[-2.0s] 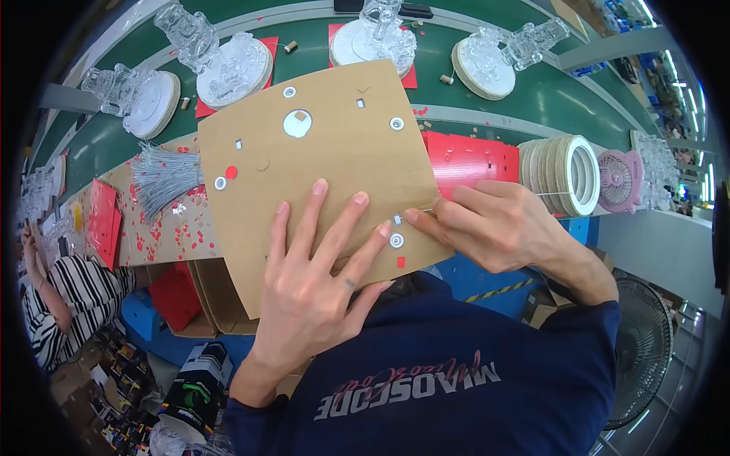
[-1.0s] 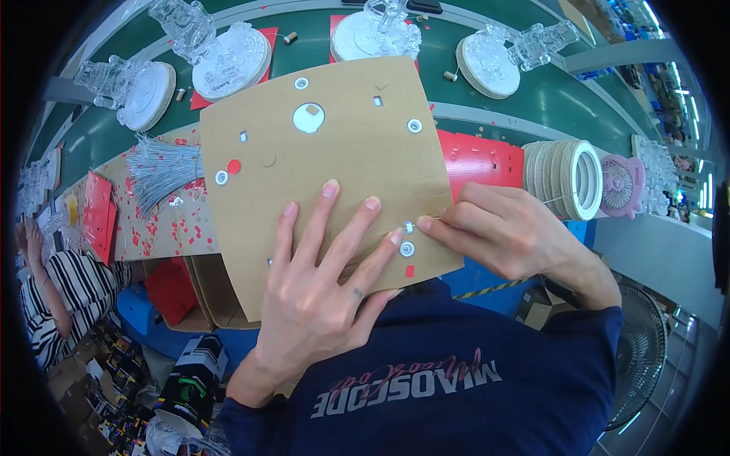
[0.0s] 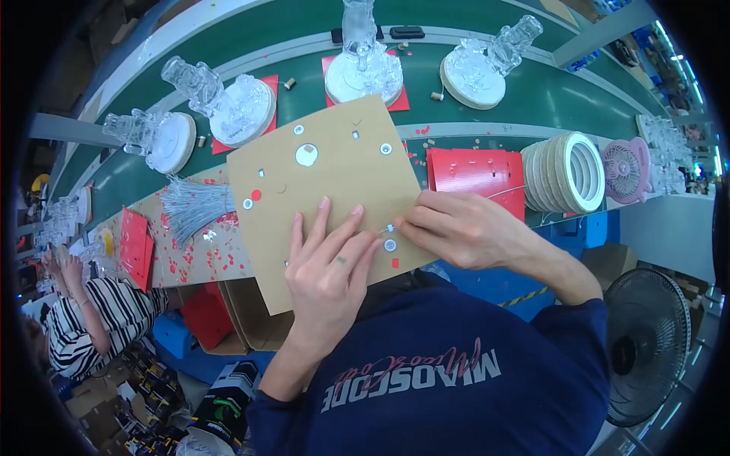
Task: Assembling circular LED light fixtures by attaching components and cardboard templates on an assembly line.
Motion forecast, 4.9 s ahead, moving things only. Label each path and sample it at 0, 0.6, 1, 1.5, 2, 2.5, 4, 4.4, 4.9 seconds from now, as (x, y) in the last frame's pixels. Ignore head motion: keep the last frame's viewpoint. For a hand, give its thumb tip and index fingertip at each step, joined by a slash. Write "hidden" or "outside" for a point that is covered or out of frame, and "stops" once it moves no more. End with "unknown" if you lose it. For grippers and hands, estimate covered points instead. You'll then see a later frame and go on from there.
thin silver wire tie: (468, 204) (399, 218) (402, 222) (404, 224) (401, 219) (398, 221) (368, 224) (390, 222) (392, 235)
left hand: (373, 250)/(368, 228) (287, 245)/(290, 253) (287, 261)/(241, 212) (298, 260)/(257, 192) (296, 262)/(266, 193) (295, 262)/(264, 190) (287, 262)/(261, 182) (291, 257)/(280, 215) (278, 248)/(275, 252)
right hand: (434, 241)/(404, 220) (399, 268)/(392, 201) (341, 253)/(311, 244) (373, 270)/(327, 253) (378, 267)/(326, 252) (363, 267)/(311, 249) (356, 258)/(316, 236) (346, 262)/(320, 244) (328, 298)/(303, 257)

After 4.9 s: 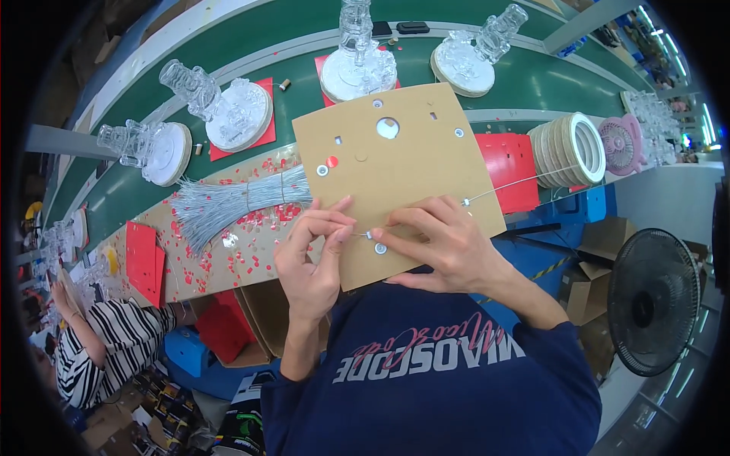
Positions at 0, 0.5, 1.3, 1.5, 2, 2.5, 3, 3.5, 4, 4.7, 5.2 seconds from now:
brown and red cardboard template: (397, 182) (385, 208) (413, 234) (413, 230) (418, 231) (424, 226) (431, 221) (436, 211) (439, 207) (443, 205) (445, 203)
thin silver wire tie: (462, 204) (472, 227) (529, 232) (518, 251) (517, 255) (521, 256) (526, 250) (529, 239) (529, 235) (534, 228) (538, 228)
left hand: (345, 229)/(343, 233) (334, 235)/(300, 189) (423, 261)/(452, 229) (431, 256)/(454, 217) (441, 233)/(443, 169) (439, 220)/(468, 180) (445, 207)/(457, 165) (451, 203)/(461, 175) (452, 200)/(465, 171) (454, 197)/(468, 170) unknown
right hand: (397, 278)/(377, 235) (501, 277)/(529, 233) (606, 125)/(604, 100) (503, 177)/(495, 157) (490, 203)/(478, 184) (497, 202)/(480, 183) (496, 196)/(482, 178) (495, 196)/(486, 168) (501, 201)/(490, 170) (504, 191)/(490, 165) (509, 190)/(495, 162)

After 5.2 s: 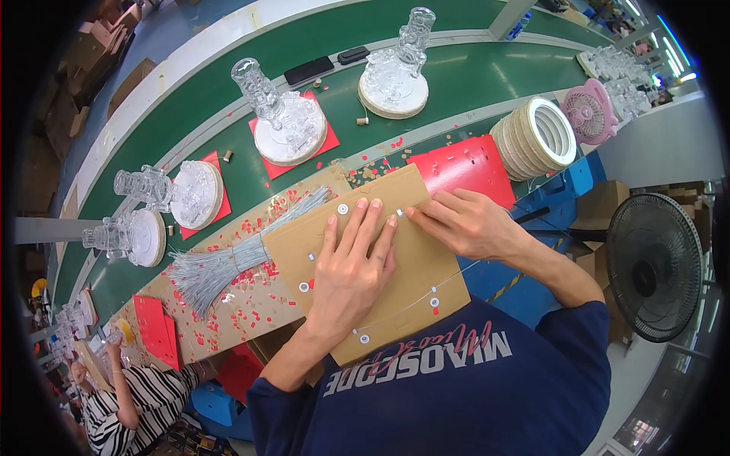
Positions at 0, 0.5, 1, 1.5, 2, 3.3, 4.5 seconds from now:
brown and red cardboard template: (369, 262) (372, 259) (375, 256) (382, 259) (386, 258) (392, 246) (398, 236)
thin silver wire tie: (477, 262) (477, 257) (476, 249) (491, 226) (472, 231) (469, 213) (470, 199)
right hand: (440, 227)/(415, 205) (433, 225)/(410, 204) (434, 219)/(421, 205) (425, 245)/(414, 225) (387, 239)/(371, 221) (382, 234)/(358, 228) (405, 219)/(373, 211)

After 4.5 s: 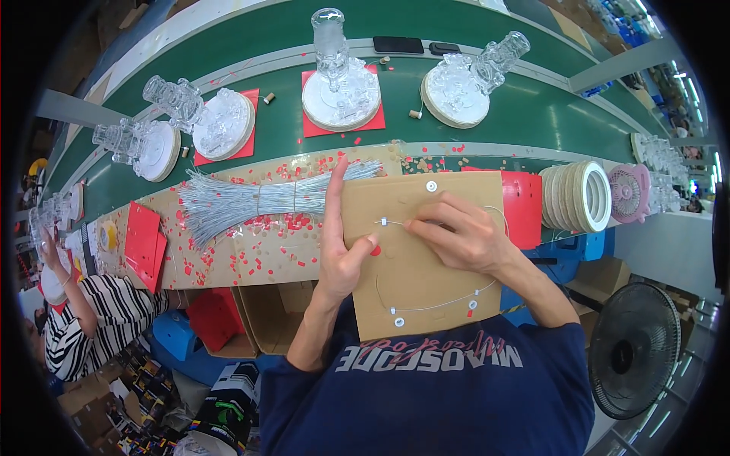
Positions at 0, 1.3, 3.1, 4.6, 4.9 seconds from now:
brown and red cardboard template: (423, 253) (432, 239) (448, 246) (457, 245) (463, 245)
thin silver wire tie: (504, 245) (494, 240) (456, 302) (474, 297) (476, 293)
left hand: (370, 241)/(344, 158) (368, 202)/(373, 209) (404, 215)/(409, 188) (428, 204)/(444, 198) (430, 209)/(441, 200)
right hand: (434, 236)/(409, 219) (473, 268)/(497, 239) (466, 206)/(455, 187) (455, 205)/(458, 200) (460, 201)/(463, 199)

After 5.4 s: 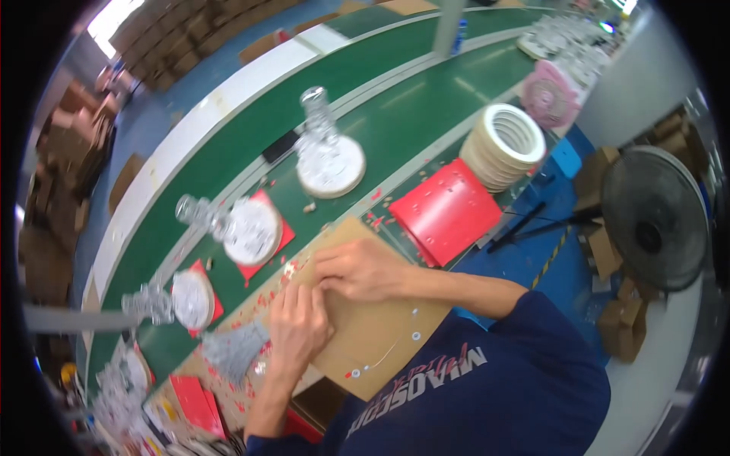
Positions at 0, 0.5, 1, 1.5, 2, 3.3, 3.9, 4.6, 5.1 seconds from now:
brown and red cardboard template: (363, 310) (362, 308) (363, 299) (367, 298) (372, 295) (371, 287) (391, 283) (399, 112) (400, 141)
thin silver wire tie: (388, 351) (396, 339) (390, 334) (395, 330) (392, 320) (398, 316) (417, 316) hidden hidden
clear figurine light fixture on round white base: hidden hidden hidden hidden hidden hidden hidden (423, 76) (408, 106)
left hand: (323, 307)/(323, 297) (326, 300)/(321, 293) (315, 299)/(310, 288) (319, 295)/(315, 283) (320, 294)/(314, 278) (320, 289)/(320, 249) (357, 278)/(355, 247) (354, 274)/(357, 269) (445, 291)/(428, 284)
right hand: (326, 279)/(328, 273) (321, 278)/(319, 278) (339, 282)/(333, 269) (346, 268)/(341, 263) (358, 253)/(348, 254) (370, 246)/(338, 254) (398, 243)/(395, 223) (427, 74)/(411, 70) (400, 113)/(403, 113)

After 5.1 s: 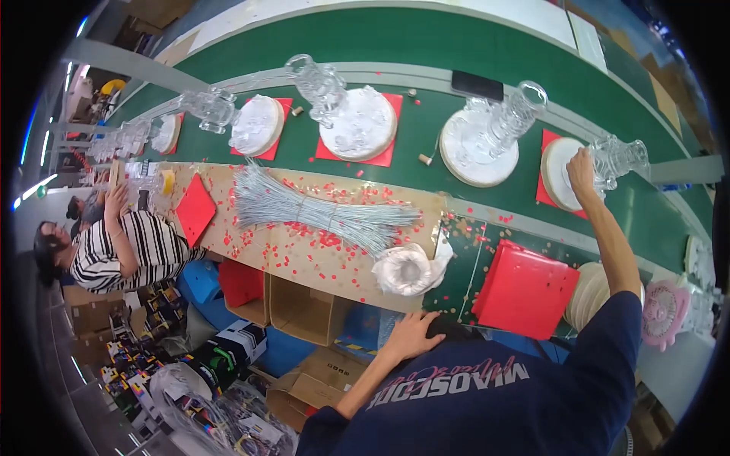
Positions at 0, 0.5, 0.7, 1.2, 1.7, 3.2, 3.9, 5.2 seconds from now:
left hand: (440, 335)/(437, 313) (410, 307)/(417, 307) (437, 339)/(440, 339) (472, 384)/(475, 374) (502, 427)/(499, 417) (613, 403)/(614, 401) (660, 358)/(657, 363) (661, 322)/(658, 321)
right hand: (573, 167)/(575, 169) (450, 324)/(446, 319) (440, 367)/(432, 352) (461, 393)/(459, 381) (475, 424)/(477, 415) (613, 422)/(613, 414) (660, 388)/(659, 377) (672, 339)/(669, 337)

